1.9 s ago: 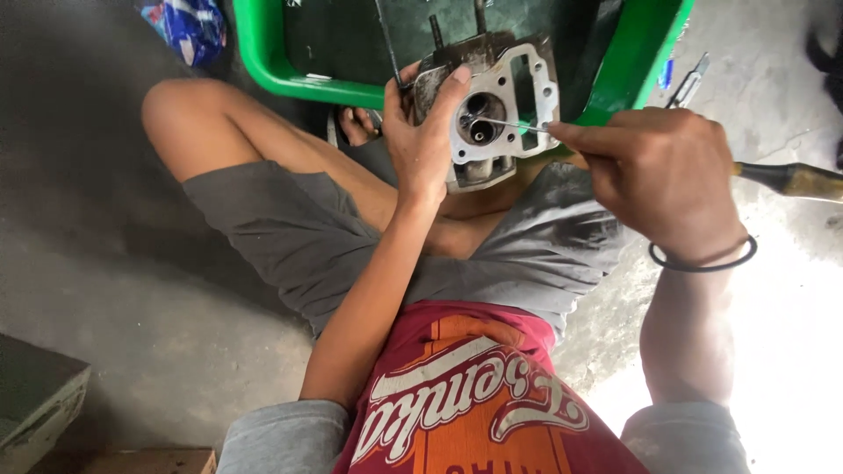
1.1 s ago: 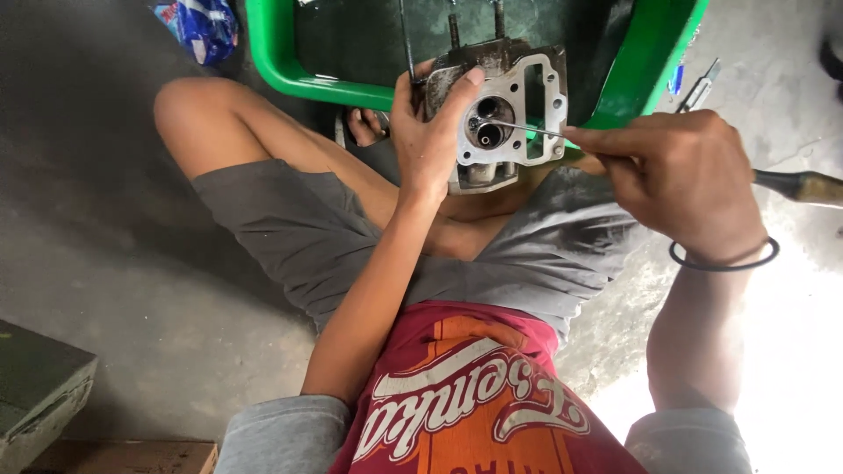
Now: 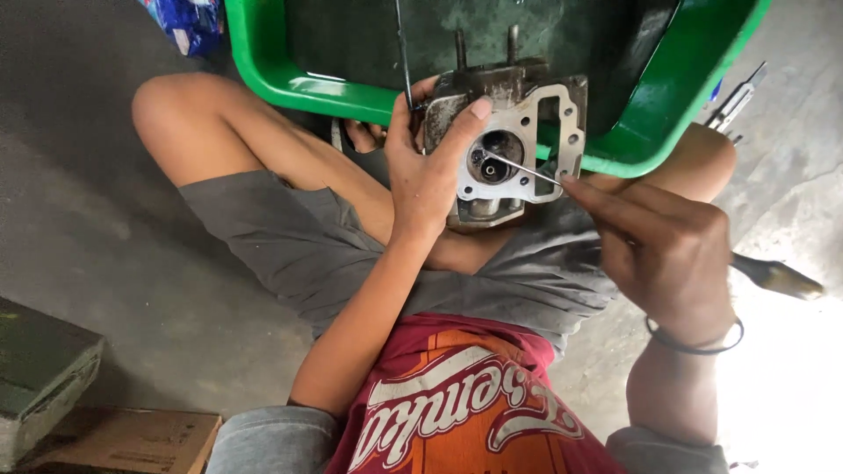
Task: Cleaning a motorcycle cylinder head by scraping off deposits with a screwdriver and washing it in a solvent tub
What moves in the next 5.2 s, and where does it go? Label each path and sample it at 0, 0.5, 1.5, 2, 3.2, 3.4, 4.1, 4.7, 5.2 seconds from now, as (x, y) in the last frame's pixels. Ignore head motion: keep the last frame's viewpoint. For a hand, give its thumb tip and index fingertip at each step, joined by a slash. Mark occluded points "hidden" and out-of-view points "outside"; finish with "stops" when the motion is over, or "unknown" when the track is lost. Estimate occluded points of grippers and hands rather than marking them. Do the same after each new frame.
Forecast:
long screwdriver with yellow-black handle: (652, 220) (660, 208) (650, 220) (657, 210) (661, 212) (657, 220) (663, 247) (659, 231) (654, 229)
right hand: (619, 207)/(573, 179) (618, 205)/(571, 183) (611, 186)/(563, 179) (628, 170)/(580, 167) (640, 177)/(577, 171) (604, 173)/(571, 170) (646, 199)/(583, 176) (630, 206)/(580, 188) (620, 215)/(566, 186)

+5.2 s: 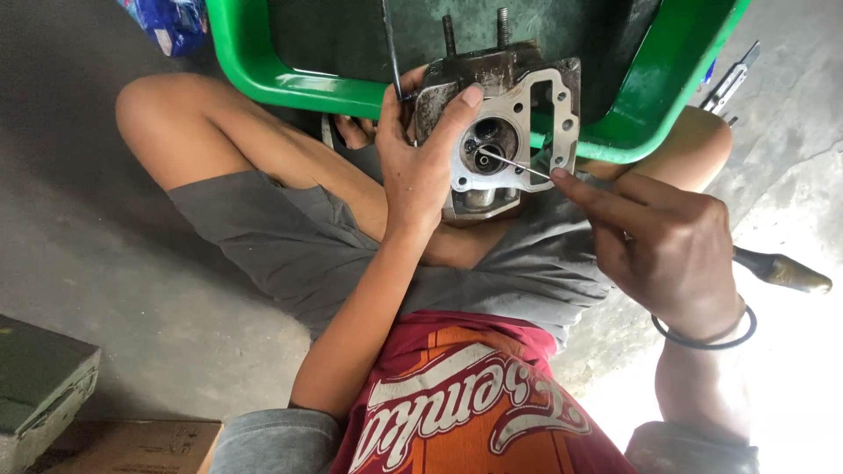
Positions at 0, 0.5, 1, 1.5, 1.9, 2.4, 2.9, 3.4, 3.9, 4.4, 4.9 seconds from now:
metal motorcycle cylinder head: (495, 133) (495, 131) (488, 128) (508, 126) (513, 136) stops
long screwdriver with yellow-black handle: (652, 216) (671, 231) (613, 255) (576, 248) (576, 256) (548, 259) (541, 271) (533, 282) (546, 300) stops
left hand: (468, 97)/(433, 75) (468, 94)/(433, 72) (450, 99)/(421, 85) (472, 122)/(397, 103) (534, 151)/(483, 49) (558, 191)/(494, 55) (563, 181)/(492, 61) (556, 176)/(491, 55) (557, 187)/(489, 61) (553, 176)/(490, 57) (553, 175)/(491, 57)
right hand: (618, 204)/(562, 175) (647, 199)/(610, 185) (617, 247)/(581, 204) (572, 246)/(566, 215) (579, 255)/(565, 225) (538, 256)/(535, 239) (532, 267)/(530, 248) (526, 283)/(537, 242) (537, 324)/(547, 295) (543, 335)/(550, 301) (543, 332)/(549, 298)

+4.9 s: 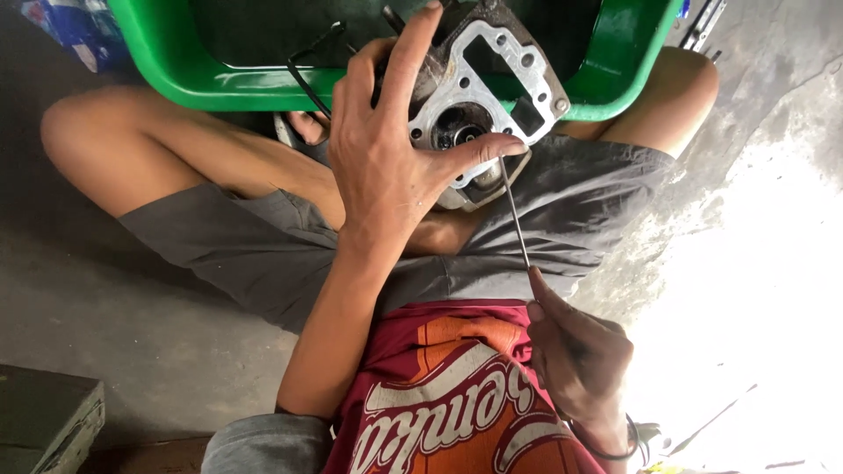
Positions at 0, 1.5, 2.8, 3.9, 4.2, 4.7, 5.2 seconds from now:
metal motorcycle cylinder head: (474, 104) (470, 107) (479, 104) (478, 102) (476, 89) (532, 70) (535, 61)
long screwdriver with yellow-black handle: (535, 284) (577, 266) (632, 284) (637, 151) (639, 147) (682, 163) (655, 153)
left hand: (523, 147)/(431, 21) (517, 143)/(438, 28) (433, 68)/(440, 3) (511, 195)/(469, 25) (502, 188)/(445, 9) (472, 162)/outside (461, 115)/outside
right hand: (537, 315)/(538, 278) (581, 288)/(562, 252) (632, 300)/(630, 284) (623, 189)/(608, 191) (627, 171)/(608, 153) (653, 218)/(610, 206) (610, 224)/(575, 216)

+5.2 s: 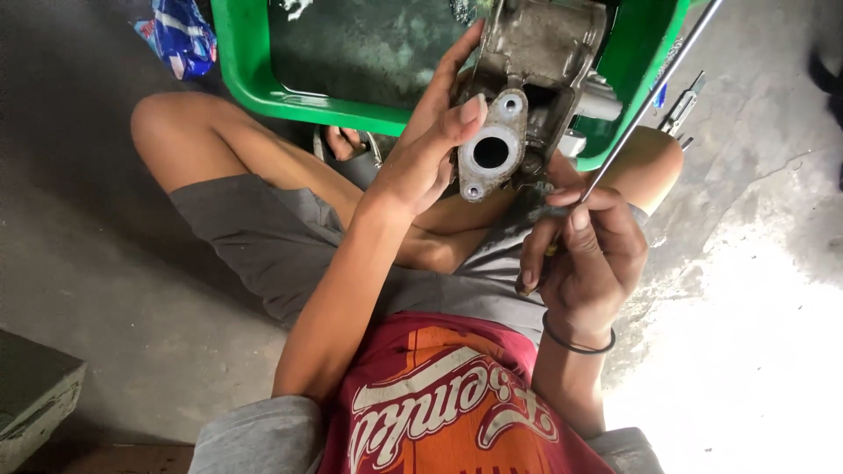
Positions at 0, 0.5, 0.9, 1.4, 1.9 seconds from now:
metal motorcycle cylinder head: (529, 90) (522, 102) (531, 105) (519, 96) (483, 114)
long screwdriver with yellow-black handle: (611, 158) (606, 161) (615, 161) (611, 152) (584, 152)
left hand: (473, 113)/(483, 28) (458, 158)/(478, 20) (459, 177)/(479, 20) (493, 180)/(446, 13) (473, 185)/(430, 40)
right hand: (578, 210)/(553, 207) (567, 231)/(545, 228) (568, 241)/(548, 239) (578, 211)/(560, 215) (560, 204)/(541, 207)

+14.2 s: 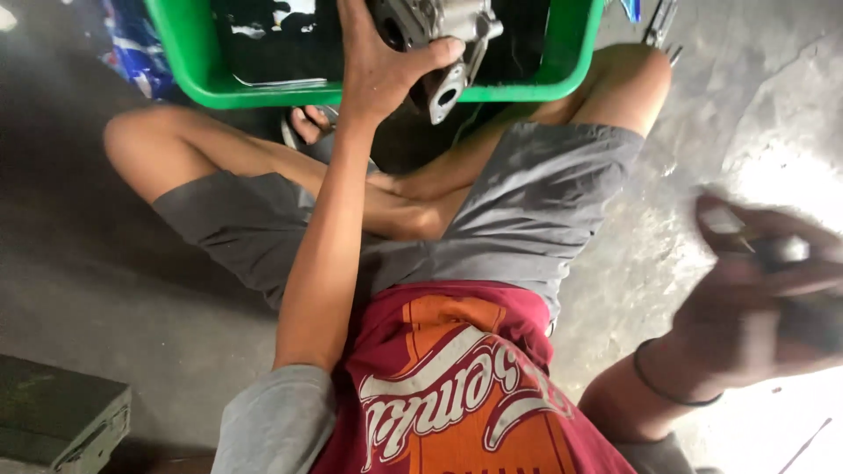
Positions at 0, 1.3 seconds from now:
metal motorcycle cylinder head: (437, 33) outside
left hand: (449, 43)/outside (364, 4)/outside
right hand: (743, 269)/(748, 288) (615, 94)/(612, 74)

